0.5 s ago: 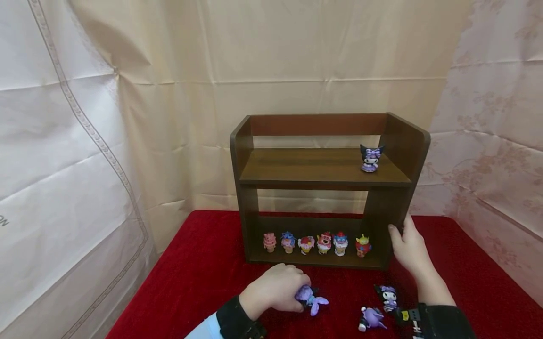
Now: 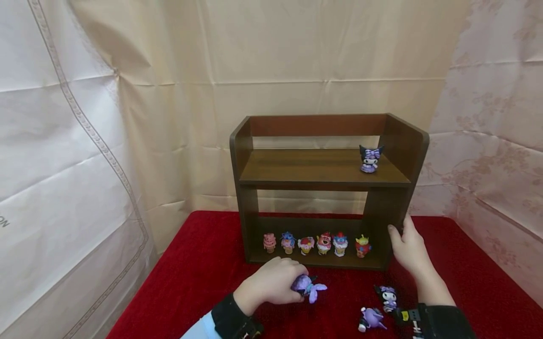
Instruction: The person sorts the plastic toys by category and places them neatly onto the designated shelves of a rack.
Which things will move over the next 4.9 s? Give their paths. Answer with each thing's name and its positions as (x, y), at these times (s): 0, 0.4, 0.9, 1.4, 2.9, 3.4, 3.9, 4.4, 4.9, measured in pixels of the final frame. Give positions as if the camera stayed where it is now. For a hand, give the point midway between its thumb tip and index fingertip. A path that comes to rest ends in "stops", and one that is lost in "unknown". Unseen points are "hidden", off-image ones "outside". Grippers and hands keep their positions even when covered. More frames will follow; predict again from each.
purple bunny-eared Kuromi figurine: (306, 287) (309, 279) (309, 269) (306, 251) (289, 222) (293, 200) (303, 171) (319, 156) (323, 151)
left hand: (306, 289) (310, 280) (312, 268) (309, 253) (288, 223) (292, 200) (302, 172) (318, 156) (323, 150)

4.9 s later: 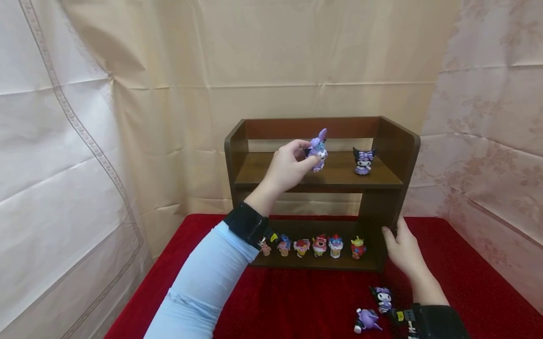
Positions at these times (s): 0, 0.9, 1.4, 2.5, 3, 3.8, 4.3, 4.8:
purple bunny-eared Kuromi figurine: (317, 153) (323, 163) (319, 163) (317, 162) (322, 160) (330, 158) stops
left hand: (317, 153) (321, 159) (314, 163) (316, 165) (321, 162) (329, 159) stops

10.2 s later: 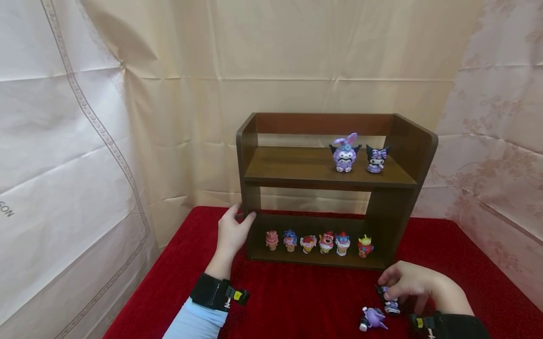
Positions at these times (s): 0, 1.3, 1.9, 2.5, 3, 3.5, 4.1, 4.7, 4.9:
black Kuromi figurine with striped bow: (389, 299) (385, 286) (381, 262) (379, 246) (375, 230) (366, 199) (347, 165) (326, 152) (322, 150)
right hand: (382, 289) (381, 279) (376, 257) (376, 242) (373, 228) (367, 196) (350, 166) (326, 151) (322, 149)

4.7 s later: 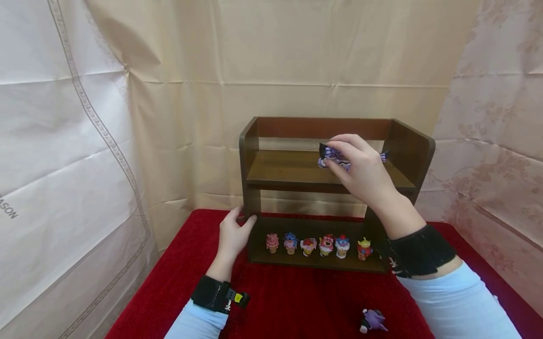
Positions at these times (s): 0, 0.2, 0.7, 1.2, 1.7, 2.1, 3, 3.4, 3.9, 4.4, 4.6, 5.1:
black Kuromi figurine with striped bow: (328, 155) (324, 153) (313, 159) stops
right hand: (328, 154) (323, 152) (312, 158) (312, 161) (313, 161) (312, 159) (317, 154) (334, 157) (348, 181) (351, 212) (353, 226) (354, 253)

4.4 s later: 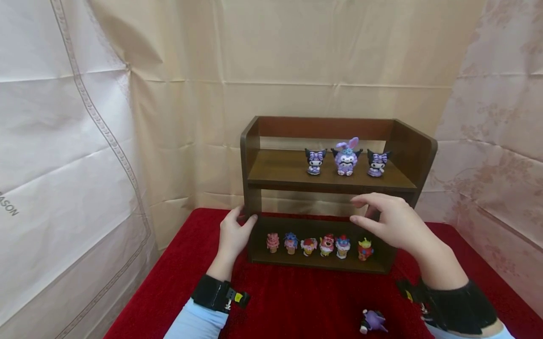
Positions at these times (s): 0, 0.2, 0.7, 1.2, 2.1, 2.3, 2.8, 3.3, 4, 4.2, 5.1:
purple hooded figurine with white feet: (373, 320) (373, 320) (373, 320) (373, 320) (373, 320) (373, 321) (372, 321) (371, 320) (366, 304) (365, 302) (350, 277)
right hand: (352, 212) (354, 226) (355, 254) (363, 277) (373, 309) (374, 313) (373, 319) (373, 321) (364, 306) (362, 304) (346, 277)

